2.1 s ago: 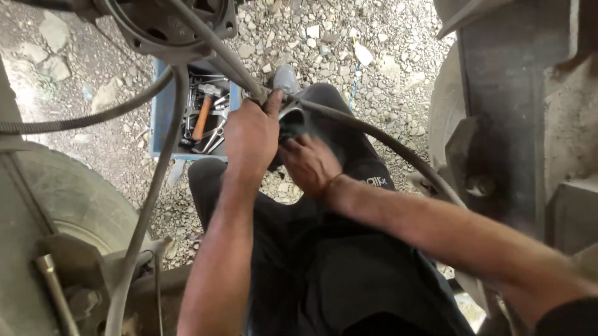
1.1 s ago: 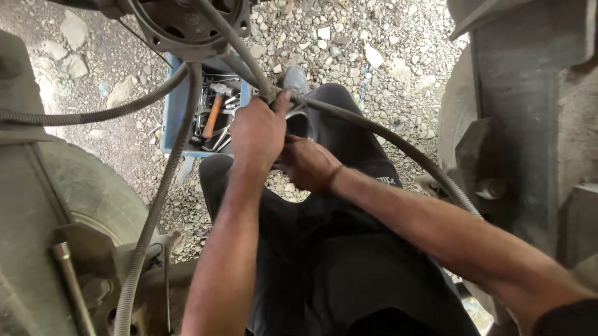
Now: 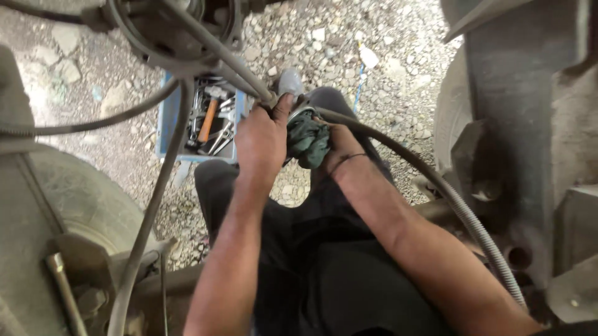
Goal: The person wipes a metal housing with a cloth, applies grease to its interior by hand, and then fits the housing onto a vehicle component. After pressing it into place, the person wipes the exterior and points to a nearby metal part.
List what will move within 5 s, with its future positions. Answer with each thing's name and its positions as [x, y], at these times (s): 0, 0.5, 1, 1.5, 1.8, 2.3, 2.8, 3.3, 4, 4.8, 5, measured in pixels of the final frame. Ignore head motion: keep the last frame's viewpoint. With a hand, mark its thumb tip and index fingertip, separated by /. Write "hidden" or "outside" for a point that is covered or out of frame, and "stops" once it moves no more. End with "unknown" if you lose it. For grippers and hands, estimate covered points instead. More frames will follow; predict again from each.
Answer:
round metal housing: [297, 112] [301, 113] [296, 124] [295, 119] [296, 120] [293, 122] [298, 122] [312, 117] [304, 144] [303, 159] [309, 117]
green cloth: [307, 140] [315, 121] [296, 173] [302, 136] [299, 145] [295, 147] [295, 165] [301, 162] [322, 106] [321, 135] [321, 129]
left hand: [291, 98]/[271, 104] [295, 93]/[279, 105] [286, 98]/[269, 110] [287, 95]/[267, 105] [286, 94]/[270, 105] [284, 97]/[268, 107] [295, 101]/[279, 110] [309, 90]/[294, 105] [302, 99]/[291, 122] [319, 110]/[319, 103] [313, 89]/[323, 99]
right hand: [311, 117]/[305, 122] [309, 112]/[320, 117] [294, 149]/[280, 153] [315, 158]/[308, 132] [308, 162]/[302, 150] [308, 162]/[302, 149] [296, 143]/[291, 138] [304, 158]/[299, 146] [322, 119]/[326, 101] [335, 114]/[319, 114] [327, 120]/[323, 113]

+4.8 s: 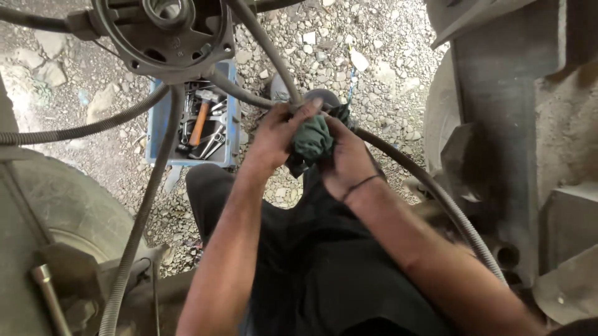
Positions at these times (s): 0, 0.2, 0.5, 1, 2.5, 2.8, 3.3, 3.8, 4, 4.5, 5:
round metal housing: [296, 161] [303, 118] [302, 116] [307, 134] [296, 132] [293, 149] [290, 145] [297, 136] [291, 142] stops
green cloth: [314, 136] [315, 130] [312, 130] [308, 155] [294, 173] [314, 125] [312, 121] [294, 165] [306, 152] [307, 113] [313, 191]
left hand: [313, 112]/[312, 105] [307, 91]/[316, 101] [293, 83]/[308, 102] [293, 84]/[296, 93] [281, 94]/[284, 101] [288, 93]/[298, 109] [283, 93]/[289, 104] [286, 94]/[292, 111] [284, 94]/[289, 109] [280, 93]/[283, 102] [291, 96]/[288, 113]
right hand: [328, 116]/[312, 116] [320, 122]/[317, 115] [303, 137]/[309, 134] [320, 177]/[302, 162] [299, 165]/[290, 171] [322, 116]/[305, 115] [300, 139]/[293, 138] [308, 173]/[300, 166] [330, 156]/[315, 141] [300, 135]/[317, 109] [313, 179]/[311, 192]

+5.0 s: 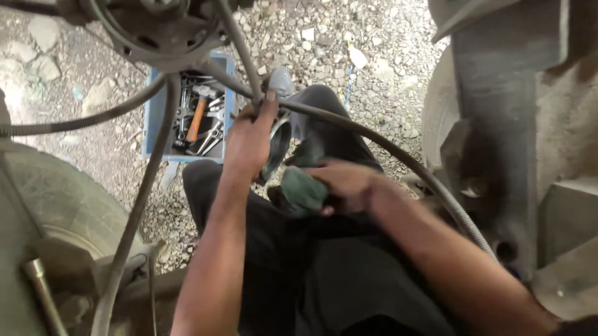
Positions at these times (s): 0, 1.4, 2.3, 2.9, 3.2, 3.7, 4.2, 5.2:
round metal housing: [276, 142] [272, 139] [266, 133] [257, 136] [251, 122] [250, 130] stops
green cloth: [301, 189] [276, 142] [286, 142] [338, 123] [373, 104] [325, 166] [213, 245] [135, 291]
left hand: [271, 93]/[270, 110] [258, 93]/[266, 104] [256, 86]/[261, 103] [252, 92]/[258, 106] [242, 90]/[241, 99] [216, 132]/[216, 132] [246, 260]/[213, 217] [100, 299]/[152, 245]
right hand: [300, 176]/[298, 189] [269, 157]/[270, 166] [295, 150]/[275, 134] [345, 125]/[322, 120] [391, 109]/[369, 98] [331, 163]/[311, 148] [207, 282]/[178, 219] [133, 296]/[110, 275]

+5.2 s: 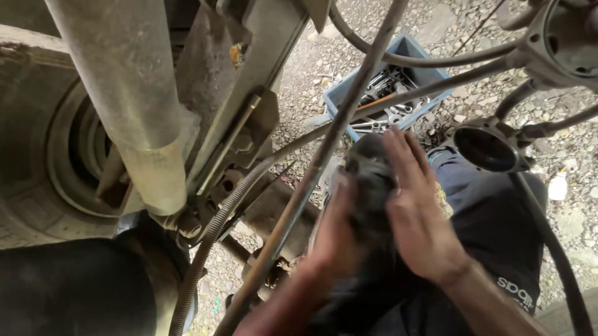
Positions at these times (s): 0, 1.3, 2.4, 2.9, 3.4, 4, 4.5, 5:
round metal housing: [487, 147] [487, 147] [487, 147] [487, 147] [487, 147] [506, 241] [450, 245] [433, 218]
green cloth: [370, 191] [377, 266] [376, 268] [383, 233] [447, 152] [473, 215] [465, 225] [437, 200]
left hand: [338, 177]/[379, 173] [369, 236]/[376, 239] [366, 235]/[378, 243] [378, 212]/[387, 200] [460, 159]/[458, 130] [488, 210]/[482, 204] [469, 256]/[480, 207] [455, 223]/[449, 185]
right hand: [409, 196]/[375, 170] [289, 139]/[276, 102] [277, 114]/[250, 85] [448, 219]/[450, 181] [596, 247]/outside outside/[596, 186] [591, 200]/[527, 182] [576, 241]/[578, 204]

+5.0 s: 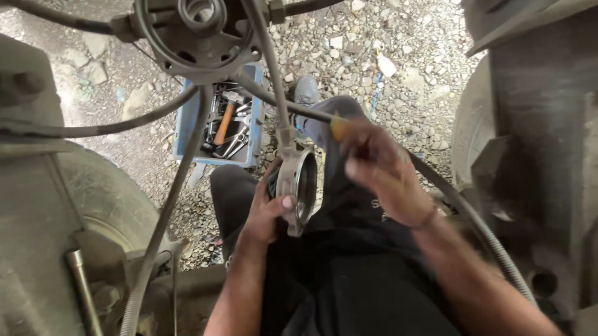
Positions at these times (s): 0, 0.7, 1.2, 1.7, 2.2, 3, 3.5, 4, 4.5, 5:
round metal housing: [297, 189] [304, 185] [334, 156] [358, 166] [355, 166] [351, 167] [341, 157] [338, 159] [329, 154] [329, 153]
green cloth: [273, 185] [276, 181] [303, 147] [324, 152] [319, 152] [316, 155] [307, 151] [306, 150] [300, 146] [299, 146]
left hand: [290, 200]/[281, 159] [282, 189]/[295, 150] [316, 152]/[328, 123] [335, 156]/[354, 129] [329, 156]/[349, 128] [328, 160]/[336, 131] [324, 159]/[326, 123] [325, 159]/[320, 127] [317, 150]/[318, 123] [317, 153]/[316, 121]
right hand: [351, 168]/[342, 132] [341, 214]/[316, 179] [411, 180]/[405, 128] [392, 204]/[375, 158] [396, 188]/[372, 164] [381, 192]/[359, 154] [390, 245]/[346, 192] [390, 189]/[369, 141] [373, 122]/[335, 123] [362, 211]/[331, 179]

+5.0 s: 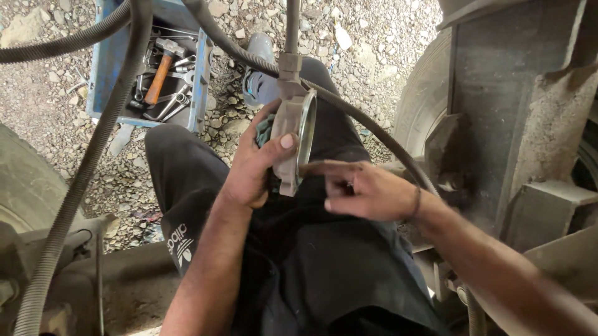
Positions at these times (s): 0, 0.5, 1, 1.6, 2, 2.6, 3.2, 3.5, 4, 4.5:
round metal housing: [295, 140] [295, 137] [297, 140] [298, 143] [292, 141] [286, 138] [288, 133] [316, 137] [328, 147] [325, 155]
green cloth: [264, 130] [264, 130] [267, 134] [267, 133] [261, 131] [256, 129] [257, 126] [288, 136] [300, 147] [298, 150]
left hand: [287, 140]/[285, 103] [285, 140]/[284, 100] [289, 145]/[283, 104] [284, 147]/[287, 106] [280, 140]/[289, 101] [278, 138]/[280, 98] [281, 137]/[282, 103] [316, 144]/[314, 113] [332, 161]/[327, 129] [327, 166]/[324, 130]
right hand: [331, 206]/[298, 170] [372, 122]/[313, 137] [406, 81]/[358, 114] [330, 214]/[301, 177] [342, 130]/[304, 104] [324, 168]/[296, 130] [316, 207]/[287, 161] [296, 228]/[280, 199] outside outside

